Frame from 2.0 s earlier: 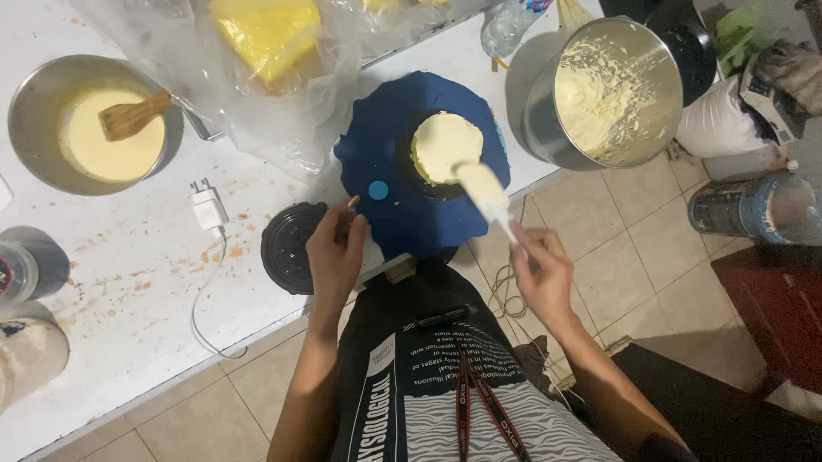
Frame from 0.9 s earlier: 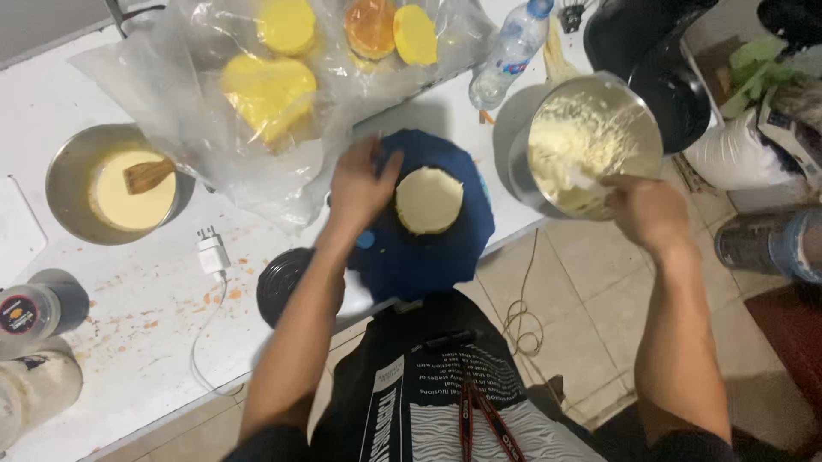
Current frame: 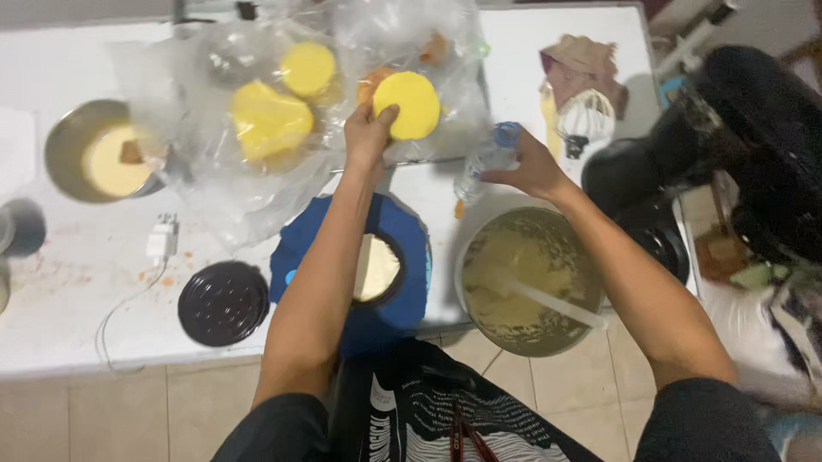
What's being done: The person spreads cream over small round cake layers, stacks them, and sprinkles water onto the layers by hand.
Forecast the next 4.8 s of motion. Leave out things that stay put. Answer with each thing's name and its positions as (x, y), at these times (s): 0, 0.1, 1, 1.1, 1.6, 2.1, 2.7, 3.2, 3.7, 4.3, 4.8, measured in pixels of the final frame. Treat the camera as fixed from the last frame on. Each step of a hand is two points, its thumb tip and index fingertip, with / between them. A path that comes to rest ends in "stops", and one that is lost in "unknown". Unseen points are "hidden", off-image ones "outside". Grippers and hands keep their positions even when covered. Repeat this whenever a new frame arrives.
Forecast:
round yellow cake layer: (406, 105) (382, 109) (454, 135) (456, 133) (467, 131) (472, 137) (479, 140) (473, 155) (473, 125) (483, 123) (468, 127)
clear plastic water bottle: (488, 162) (492, 150) (568, 159) (573, 159) (589, 171) (588, 171) (584, 172) (595, 175) (593, 181) (583, 184) (598, 180)
left hand: (398, 105)/(388, 99) (369, 113)/(365, 108) (421, 121)/(441, 116) (424, 116)/(446, 113) (438, 111)/(464, 114) (444, 115)/(471, 117) (448, 116)/(481, 122) (440, 125)/(465, 134) (440, 103)/(473, 103) (449, 98)/(488, 100) (438, 101)/(477, 103)
right hand: (478, 179)/(498, 125) (476, 166)/(501, 116) (538, 184)/(525, 123) (537, 185)/(529, 125) (547, 188)/(546, 125) (544, 188)/(546, 124) (544, 189)/(540, 124) (552, 190)/(555, 126) (554, 196)/(551, 135) (538, 201)/(539, 138) (559, 195)/(562, 133)

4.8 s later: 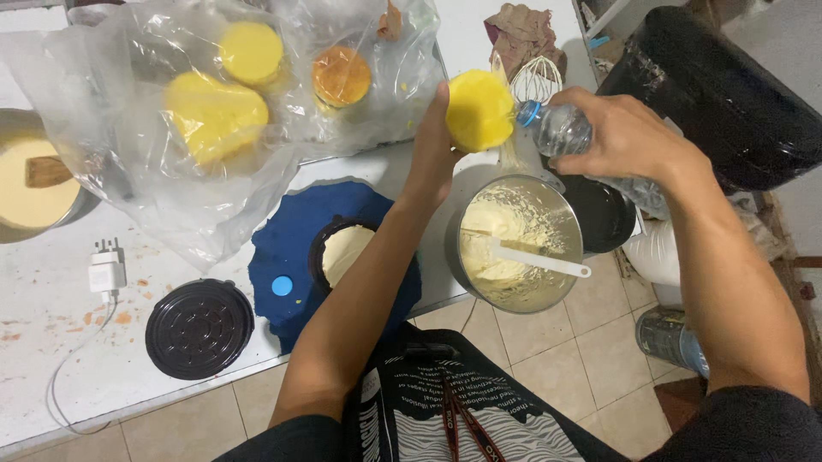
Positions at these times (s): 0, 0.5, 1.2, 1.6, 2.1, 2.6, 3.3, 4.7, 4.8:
round yellow cake layer: (479, 110) (493, 112) (490, 104) (496, 106) (423, 116) (369, 129) (443, 146) (348, 183) (352, 178)
clear plastic water bottle: (588, 149) (581, 146) (581, 146) (588, 143) (543, 95) (485, 138) (505, 124) (477, 130) (477, 124)
left hand: (441, 86)/(469, 84) (440, 92)/(484, 85) (436, 90)/(474, 78) (458, 93)/(478, 86) (428, 119)/(413, 104) (345, 105)/(349, 119) (424, 115)/(430, 130) (297, 181)/(329, 165) (302, 177)/(334, 159)
right hand: (560, 168)/(552, 107) (555, 166)/(540, 106) (555, 166)/(541, 109) (557, 164)/(550, 106) (524, 102)/(562, 48) (490, 171)/(504, 115) (462, 139)/(453, 133) (478, 150)/(481, 105) (472, 134)/(485, 99)

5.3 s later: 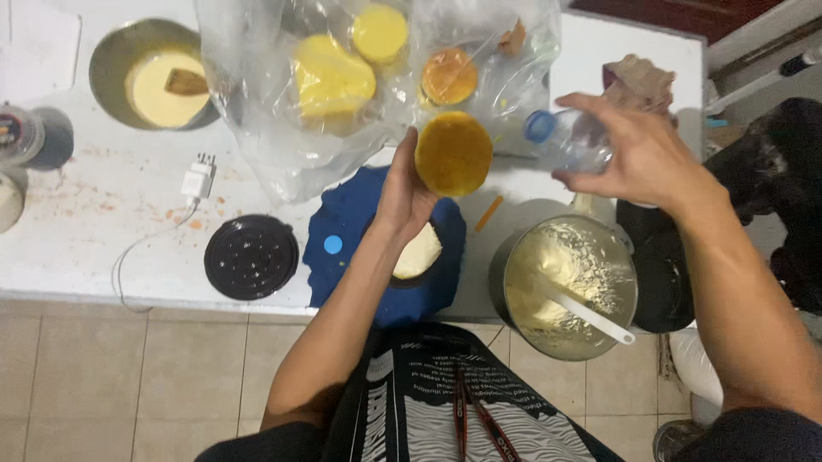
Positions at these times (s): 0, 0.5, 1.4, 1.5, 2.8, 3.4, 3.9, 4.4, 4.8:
round yellow cake layer: (453, 154) (494, 144) (511, 150) (511, 151) (426, 211) (448, 207) (416, 228) (411, 237) (414, 242)
clear plastic water bottle: (578, 144) (603, 163) (613, 166) (607, 163) (585, 164) (579, 181) stops
left hand: (411, 132)/(443, 133) (455, 116)/(484, 126) (477, 111)/(507, 120) (478, 112)/(509, 119) (425, 204)/(425, 195) (451, 205)/(460, 189) (402, 226)/(397, 207) (394, 237)/(389, 214) (428, 280)/(438, 234)
right hand: (562, 184)/(560, 104) (571, 188)/(567, 122) (576, 185)/(581, 118) (569, 185)/(576, 115) (576, 175)/(603, 149) (501, 230)/(494, 203) (439, 232)/(449, 226) (437, 244)/(445, 241) (463, 264)/(462, 245)

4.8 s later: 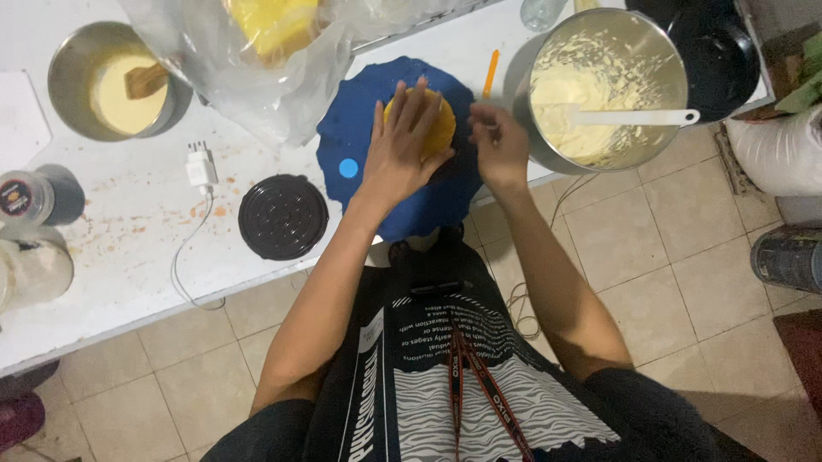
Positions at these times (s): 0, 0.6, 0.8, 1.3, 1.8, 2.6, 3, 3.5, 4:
white spatula: (622, 117) (622, 117) (622, 117) (622, 117) (622, 117) (636, 121) (569, 120) (609, 121) (631, 113)
left hand: (451, 153)/(440, 97) (463, 157)/(443, 100) (474, 158)/(443, 97) (485, 161)/(456, 103) (475, 158)/(453, 119) (528, 179)/(513, 144) (581, 155)/(529, 129) (382, 240)/(361, 226) (251, 143)/(226, 141)
right hand: (481, 125)/(472, 106) (476, 158)/(473, 116) (487, 161)/(477, 123) (514, 177)/(498, 137) (608, 172)/(594, 151) (744, 90)/(748, 64) (610, 118)/(591, 108) (621, 152)/(602, 135) (359, 288)/(337, 259)

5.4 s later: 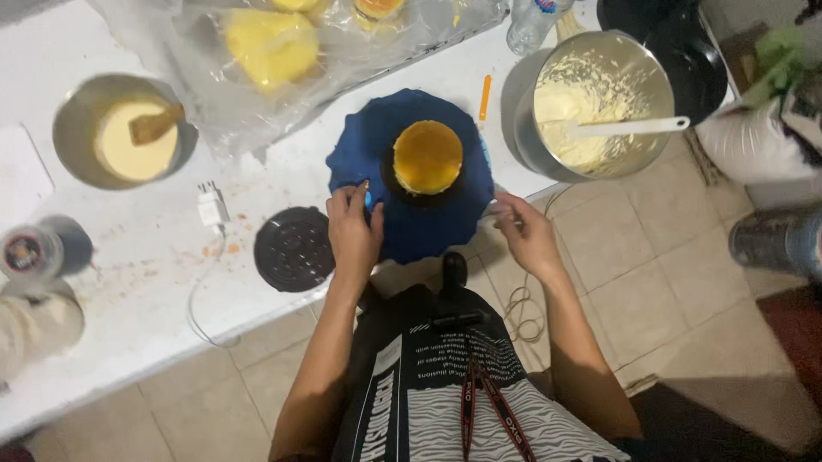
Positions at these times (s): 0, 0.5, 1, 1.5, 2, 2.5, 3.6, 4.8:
round yellow cake layer: (428, 155) (428, 155) (428, 155) (429, 153) (420, 153) (410, 167) (417, 165) (417, 165)
small blue bottle cap: (367, 199) (367, 199) (367, 199) (367, 199) (367, 199) (367, 199) (367, 199) (510, 212)
cream-topped cake on black base: (419, 195) (419, 195) (419, 195) (434, 187) (427, 188) (414, 202) stops
left hand: (382, 207)/(369, 185) (422, 211)/(388, 180) (410, 207)/(385, 189) (448, 231)/(419, 216) (420, 244)/(376, 234) (407, 261)/(361, 244) (413, 274)/(418, 259) (402, 214)/(372, 183)
right hand: (503, 220)/(495, 195) (491, 175)/(477, 145) (490, 188)/(470, 159) (481, 186)/(465, 152) (469, 194)/(454, 161) (449, 210)/(442, 169) (433, 264)/(434, 236) (502, 223)/(525, 186)

